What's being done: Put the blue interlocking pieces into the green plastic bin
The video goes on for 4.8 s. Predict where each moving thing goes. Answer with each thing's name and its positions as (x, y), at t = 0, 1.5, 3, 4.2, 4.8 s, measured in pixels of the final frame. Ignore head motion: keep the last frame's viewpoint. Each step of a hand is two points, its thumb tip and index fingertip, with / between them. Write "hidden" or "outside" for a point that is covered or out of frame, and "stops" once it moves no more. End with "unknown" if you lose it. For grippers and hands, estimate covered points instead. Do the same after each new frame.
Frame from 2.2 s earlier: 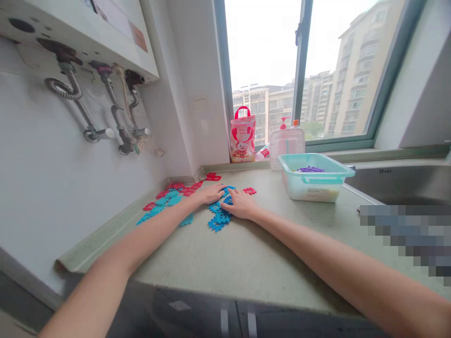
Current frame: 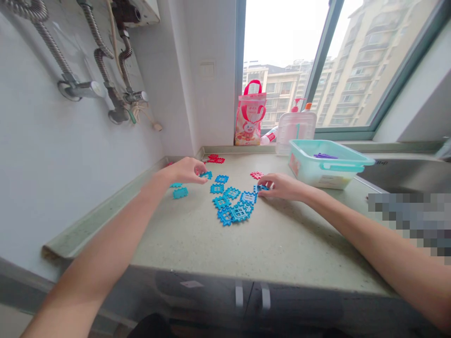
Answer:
bunch of blue interlocking pieces: (234, 205) (234, 205) (234, 203) (237, 198) (236, 195)
left hand: (205, 182)/(207, 175) (215, 184)/(217, 176) (220, 203)/(222, 192) (236, 206)/(238, 175) (232, 205)/(229, 195)
right hand: (259, 194)/(258, 188) (242, 186)/(240, 179) (247, 200)/(239, 191) (246, 202)/(244, 195) (247, 191)/(244, 182)

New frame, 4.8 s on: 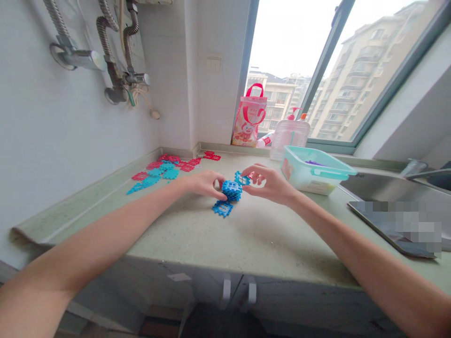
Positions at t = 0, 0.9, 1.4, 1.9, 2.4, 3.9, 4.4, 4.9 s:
bunch of blue interlocking pieces: (231, 192) (232, 189) (234, 191) (235, 191) (236, 190) (313, 159) stops
blue interlocking piece: hidden hidden hidden hidden hidden (243, 198) (242, 194) (311, 151)
left hand: (227, 201)/(224, 192) (229, 203)/(225, 195) (233, 203)/(231, 196) (233, 204)/(231, 195) (226, 209)/(229, 188) (234, 203)/(223, 190) (239, 187)/(239, 179) (233, 190)/(238, 187)
right hand: (244, 188)/(242, 179) (229, 228)/(225, 228) (240, 192)/(236, 184) (239, 193)/(237, 177) (237, 204)/(234, 173) (309, 155)/(321, 142) (240, 205)/(241, 192) (303, 155)/(305, 149)

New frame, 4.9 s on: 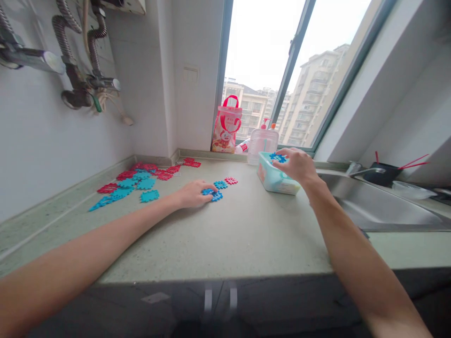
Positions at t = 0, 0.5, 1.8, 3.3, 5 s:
green plastic bin: (278, 176) (278, 176) (290, 173) (274, 174) (277, 174)
small bunch of blue interlocking pieces: (212, 194) (218, 200) (260, 166) hidden hidden
bunch of teal interlocking pieces: (128, 189) (128, 189) (128, 189) (141, 186) (140, 187)
left hand: (212, 197)/(217, 194) (208, 185)/(210, 183) (265, 170)/(259, 163) (148, 190)/(149, 192) (139, 194)/(132, 186)
right hand: (272, 162)/(274, 156) (220, 211)/(211, 192) (305, 151)/(300, 155) (291, 173)/(290, 168) (298, 172)/(291, 172)

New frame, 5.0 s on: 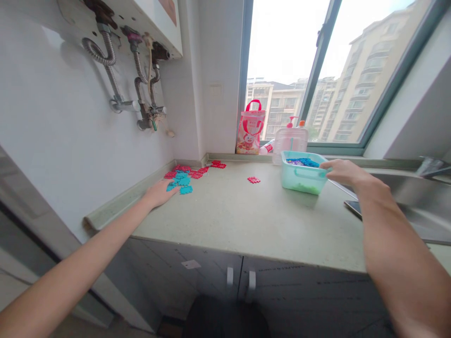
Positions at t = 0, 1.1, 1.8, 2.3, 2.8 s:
bunch of teal interlocking pieces: (180, 182) (186, 183) (202, 198) (221, 196) (221, 196)
red interlocking piece: hidden hidden (182, 187) (211, 184) (211, 184)
left hand: (179, 187)/(174, 182) (188, 190)/(184, 179) (202, 204)/(204, 191) (220, 189)/(225, 178) (196, 180)/(195, 179)
right hand: (328, 170)/(320, 170) (279, 169)/(282, 166) (245, 188)/(240, 177) stops

